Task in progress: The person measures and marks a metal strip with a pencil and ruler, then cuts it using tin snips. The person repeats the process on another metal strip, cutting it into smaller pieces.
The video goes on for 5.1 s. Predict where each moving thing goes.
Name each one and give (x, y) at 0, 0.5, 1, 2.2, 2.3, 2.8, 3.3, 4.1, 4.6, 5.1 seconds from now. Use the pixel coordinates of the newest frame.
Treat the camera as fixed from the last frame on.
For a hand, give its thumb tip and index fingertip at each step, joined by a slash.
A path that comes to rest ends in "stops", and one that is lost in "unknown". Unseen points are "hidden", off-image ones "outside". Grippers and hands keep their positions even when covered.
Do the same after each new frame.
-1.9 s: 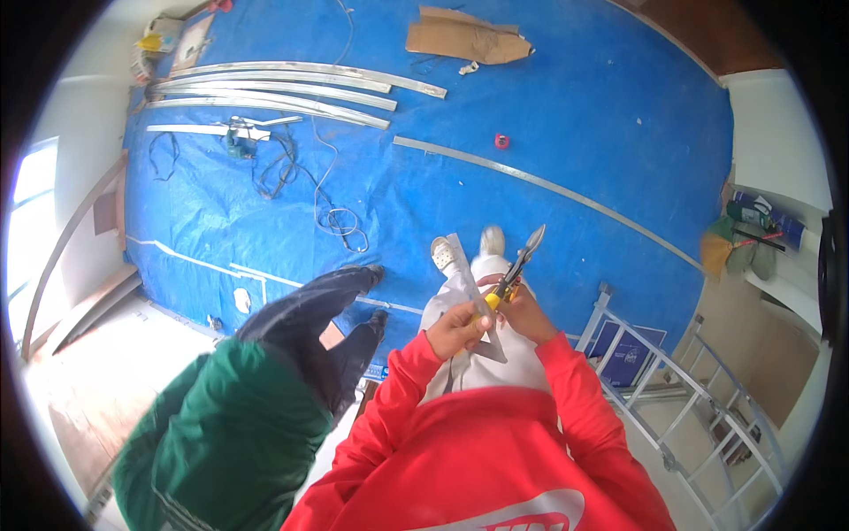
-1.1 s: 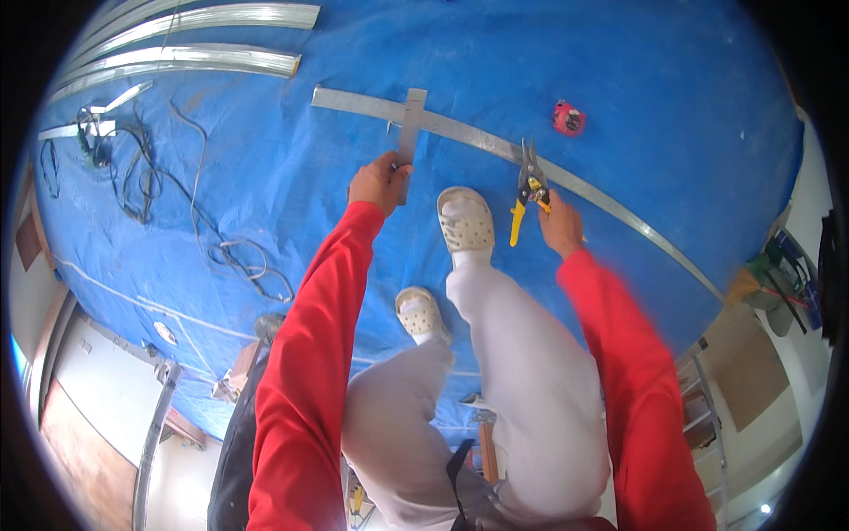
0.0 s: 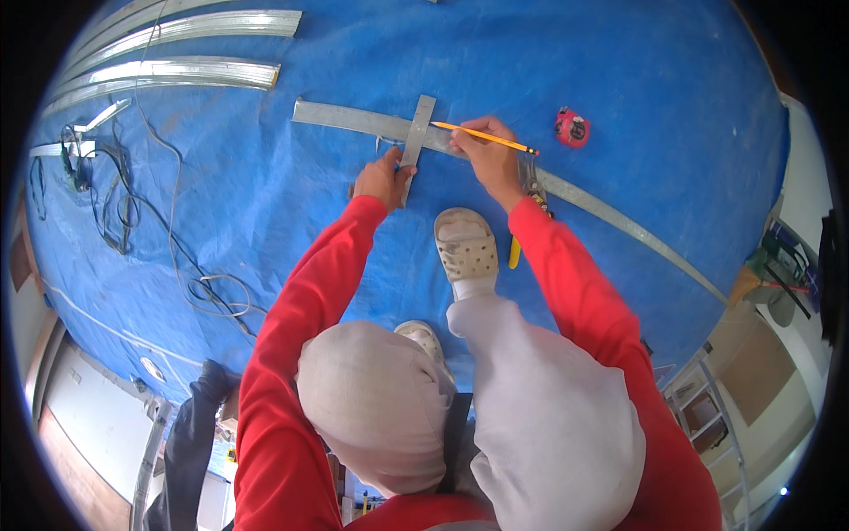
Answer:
yellow pencil: (484, 137) (469, 161) (461, 159) (458, 164) (458, 165) (456, 158) (455, 159) (456, 185) (456, 162) (453, 161)
right hand: (457, 129)/(459, 128) (447, 150)/(453, 144) (442, 149)/(448, 143) (442, 150)/(446, 146) (443, 150)/(446, 146) (440, 147)/(445, 143) (440, 148)/(444, 142) (438, 171)/(444, 168) (441, 150)/(446, 145) (439, 148)/(443, 142)

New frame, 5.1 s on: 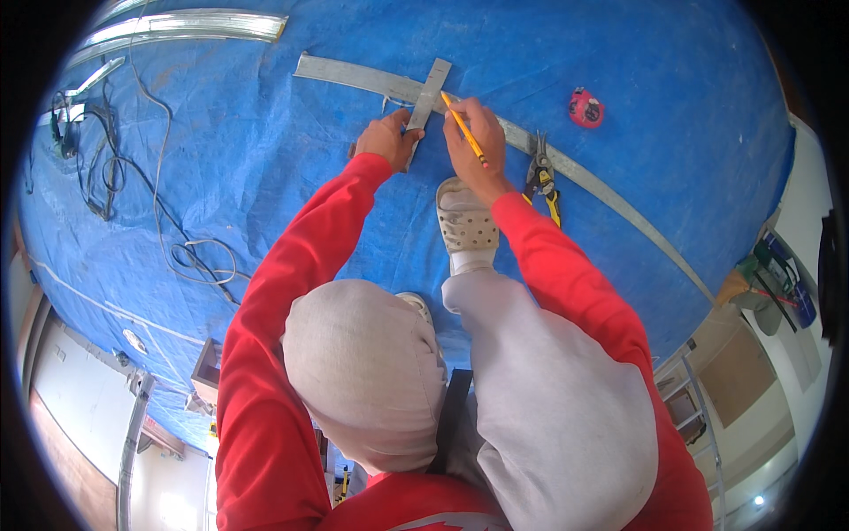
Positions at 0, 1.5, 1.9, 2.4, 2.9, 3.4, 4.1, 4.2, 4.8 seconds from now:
steel try square ruler: (423, 105) (327, 173) (325, 173) (335, 164) (392, 128) (413, 106) (423, 108) stops
yellow pencil: (463, 127) (502, 143) (472, 107) (457, 138) (470, 123) (482, 94) stops
long metal strip: (519, 138) (480, 119) (523, 137) (525, 162) (514, 146) (520, 132) stops
left hand: (422, 130)/(405, 121) (342, 197)/(328, 197) (343, 200)/(328, 196) (357, 198)/(341, 186) (393, 174)/(381, 148) (409, 143)/(398, 115) (426, 144)/(413, 114) stops
right hand: (449, 114)/(454, 108) (483, 115)/(481, 98) (472, 120)/(477, 98) (464, 139)/(467, 128) (473, 127)/(472, 122) (478, 114)/(481, 111) stops

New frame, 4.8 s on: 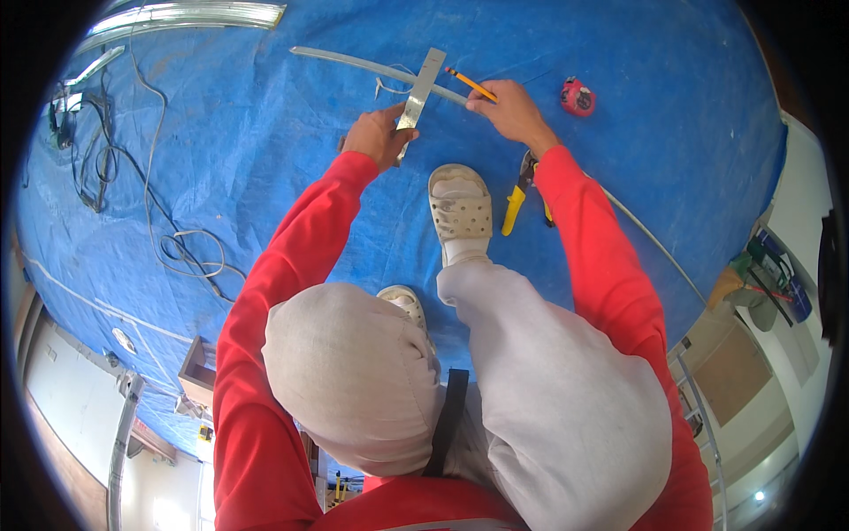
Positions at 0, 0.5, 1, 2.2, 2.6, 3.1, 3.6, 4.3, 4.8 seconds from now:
yellow pencil: (476, 88) (477, 87) (476, 86) (487, 104) (472, 112) (462, 121) (447, 148) (454, 131) (452, 152)
right hand: (470, 104)/(475, 103) (468, 104)/(475, 101) (467, 104)/(474, 101) (470, 95)/(469, 86) (459, 106)/(456, 93) (450, 115)/(447, 102) (438, 145)/(435, 131) (444, 126)/(442, 110) (442, 145)/(439, 131)

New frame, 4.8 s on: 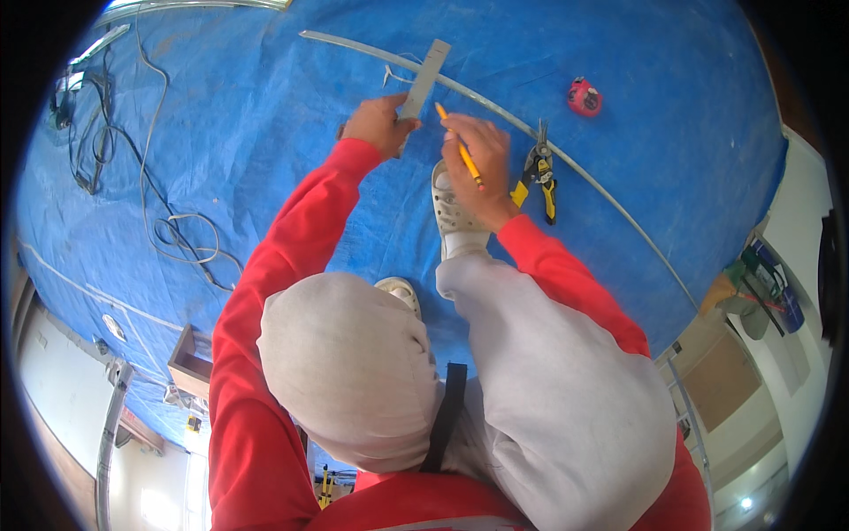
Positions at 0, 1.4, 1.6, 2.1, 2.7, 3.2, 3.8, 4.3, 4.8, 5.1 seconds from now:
steel try square ruler: (421, 88) (369, 144) (392, 131) (423, 80) (409, 87) (417, 103) (419, 106) (420, 106) (415, 98) (413, 69)
yellow pencil: (459, 143) (510, 98) (510, 101) (516, 81) (495, 112) stops
long metal strip: (517, 122) (510, 105) (514, 113) (545, 99) (546, 131) (546, 136) (551, 142) stops
left hand: (417, 123)/(405, 98) (376, 180)/(358, 158) (393, 167)/(378, 139) (419, 115)/(411, 86) (409, 125)/(394, 96) (415, 140)/(401, 111) (413, 142)/(409, 113) (413, 142)/(410, 112) (413, 136)/(402, 111) (417, 107)/(400, 95)
right hand: (449, 136)/(447, 122) (486, 103)/(488, 83) (494, 103)/(489, 89) (495, 89)/(497, 79) (485, 105)/(484, 104) (485, 108)/(480, 106) (483, 109)/(481, 105) (479, 112)/(480, 105) stops

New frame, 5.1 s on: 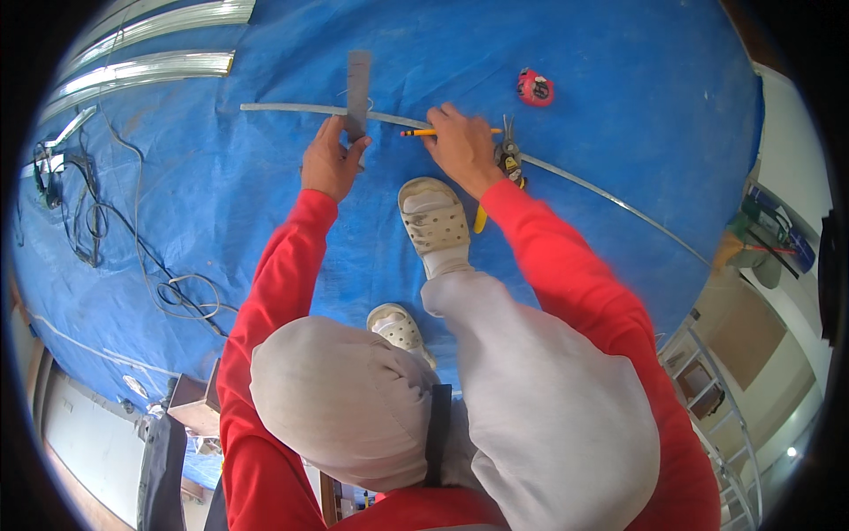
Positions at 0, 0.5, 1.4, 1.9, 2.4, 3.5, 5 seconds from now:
steel try square ruler: (357, 104) (353, 94) (356, 98) (354, 112) (333, 95) (365, 147) (366, 146)
yellow-handled tin snips: (509, 159) (509, 159) (546, 156) (582, 122) stops
yellow pencil: (448, 131) (441, 95) (568, 185) (537, 170) (505, 155) stops
long metal strip: (494, 146) (511, 168) (511, 168) (511, 168) (476, 152) (470, 150) (480, 158)
left hand: (368, 139)/(351, 132) (365, 130)/(348, 118) (361, 135)/(346, 125) (363, 147)/(347, 132) (351, 125)/(336, 119) (371, 165)/(357, 162) (373, 166)/(355, 159)
right hand: (427, 135)/(434, 126) (442, 109)/(453, 89) (555, 181)/(562, 179) (557, 142)/(568, 131) (487, 156)/(496, 150) (484, 153)/(494, 147) (488, 156)/(488, 149)

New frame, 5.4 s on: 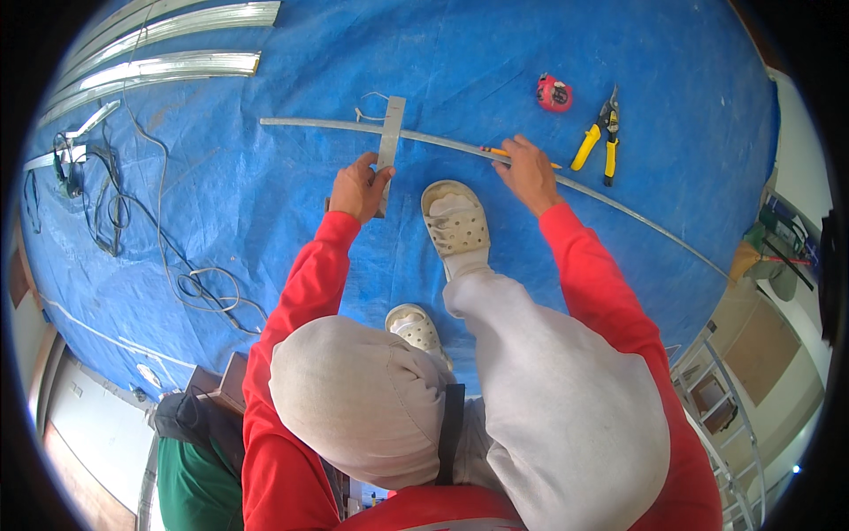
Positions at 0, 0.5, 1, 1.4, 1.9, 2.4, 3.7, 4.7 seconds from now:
steel try square ruler: (389, 147) (388, 145) (384, 130) (391, 135) (387, 131) (389, 131) (371, 126) (389, 146)
yellow pencil: (519, 157) (490, 151) (487, 155) (487, 154) (551, 85) (496, 111) (482, 109) (446, 146)
pink tape measure: (554, 94) (554, 94) (554, 94) (554, 94) (541, 96) (485, 129) (460, 121) (466, 119)
left hand: (394, 168)/(377, 160) (394, 165)/(378, 159) (389, 158)/(375, 150) (389, 158)/(380, 146) (385, 155)/(379, 143) (385, 155)/(379, 145) (377, 147)/(367, 140) (391, 164)/(380, 164)
right hand: (497, 163)/(506, 154) (463, 157)/(472, 140) (469, 156)/(473, 152) (464, 157)/(470, 150) (524, 100)/(544, 80) (476, 120)/(492, 108) (469, 108)/(481, 90) (427, 141)/(426, 134)

